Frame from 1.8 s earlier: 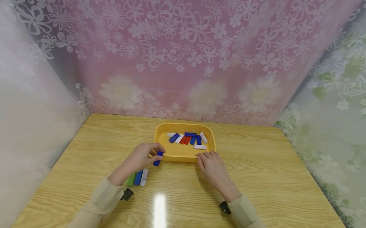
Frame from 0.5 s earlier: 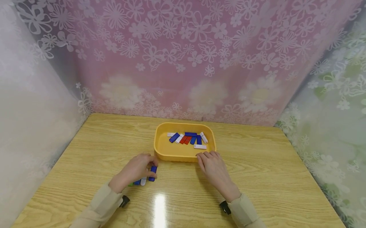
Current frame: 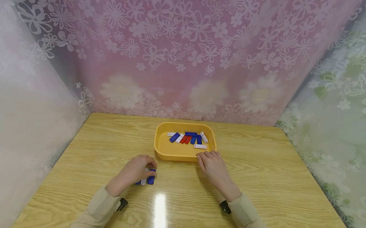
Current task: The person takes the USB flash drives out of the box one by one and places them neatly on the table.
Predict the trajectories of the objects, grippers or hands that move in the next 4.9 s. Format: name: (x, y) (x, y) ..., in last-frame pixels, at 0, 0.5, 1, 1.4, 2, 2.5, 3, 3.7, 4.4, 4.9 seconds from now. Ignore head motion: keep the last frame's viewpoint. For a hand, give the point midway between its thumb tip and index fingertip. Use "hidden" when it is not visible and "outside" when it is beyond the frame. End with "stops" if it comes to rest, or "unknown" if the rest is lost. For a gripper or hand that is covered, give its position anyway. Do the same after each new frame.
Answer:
dark blue USB flash drive: (174, 137) (174, 137) (174, 137) (174, 137) (176, 136) (175, 137) (175, 138) (169, 149) (161, 170) (161, 172)
left hand: (160, 170) (161, 155) (173, 135) (178, 130) (181, 136) (181, 138) (182, 135) (178, 146) (170, 166) (168, 169)

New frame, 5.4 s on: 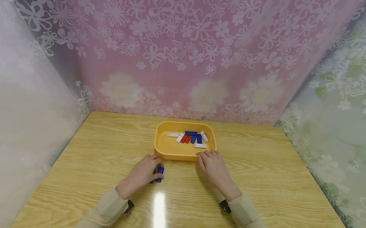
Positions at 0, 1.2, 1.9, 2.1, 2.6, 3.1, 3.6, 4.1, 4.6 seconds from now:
white USB flash drive: (173, 134) (173, 134) (176, 135) (176, 136) (175, 139) (176, 139) (178, 140) (175, 145) (172, 162)
left hand: (167, 172) (177, 137) (180, 136) (180, 136) (179, 138) (179, 140) (185, 140) (182, 145) (179, 160)

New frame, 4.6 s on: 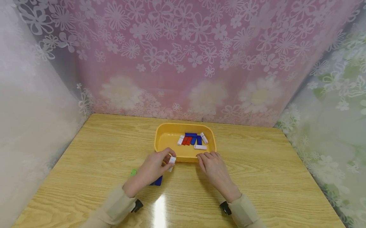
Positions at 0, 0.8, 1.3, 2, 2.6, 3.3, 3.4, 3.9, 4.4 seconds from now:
white USB flash drive: (172, 163) (168, 176) stops
white USB flash drive: (181, 140) (181, 140) (181, 140) (181, 140) (181, 140) (182, 140) (182, 140) (180, 142) (179, 147)
left hand: (179, 161) (175, 174) (174, 176) (177, 160) (188, 137) (187, 140) (187, 140) (182, 143) (182, 147)

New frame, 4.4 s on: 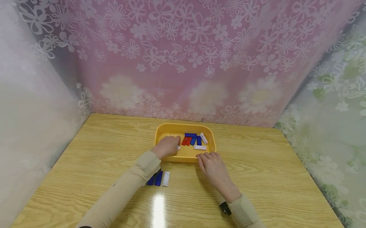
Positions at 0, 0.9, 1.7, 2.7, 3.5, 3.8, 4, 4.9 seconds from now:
white USB flash drive: (178, 148) (183, 152) (177, 178) (173, 180) stops
left hand: (182, 148) (191, 150) (183, 175) (182, 175) (175, 153) (175, 157) stops

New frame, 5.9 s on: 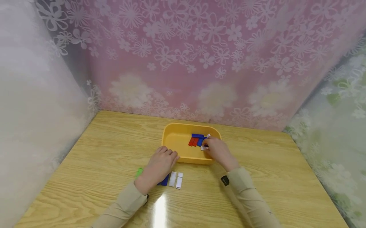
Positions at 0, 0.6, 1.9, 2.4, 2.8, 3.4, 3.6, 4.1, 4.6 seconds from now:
white USB flash drive: (205, 148) (204, 148) (193, 173) (188, 182) stops
right hand: (207, 148) (206, 148) (195, 168) (190, 177) (189, 176) (189, 174) (190, 172) (196, 158) (202, 139)

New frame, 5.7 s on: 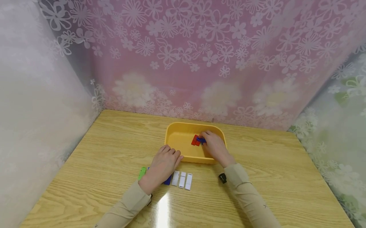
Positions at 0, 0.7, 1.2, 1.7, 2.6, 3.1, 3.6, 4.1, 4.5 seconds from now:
dark blue USB flash drive: (201, 140) (204, 135) (205, 139) (204, 158) (197, 179) (196, 181) stops
right hand: (205, 140) (205, 133) (207, 136) (205, 154) (199, 177) (199, 179) (201, 172) (205, 155) (204, 143)

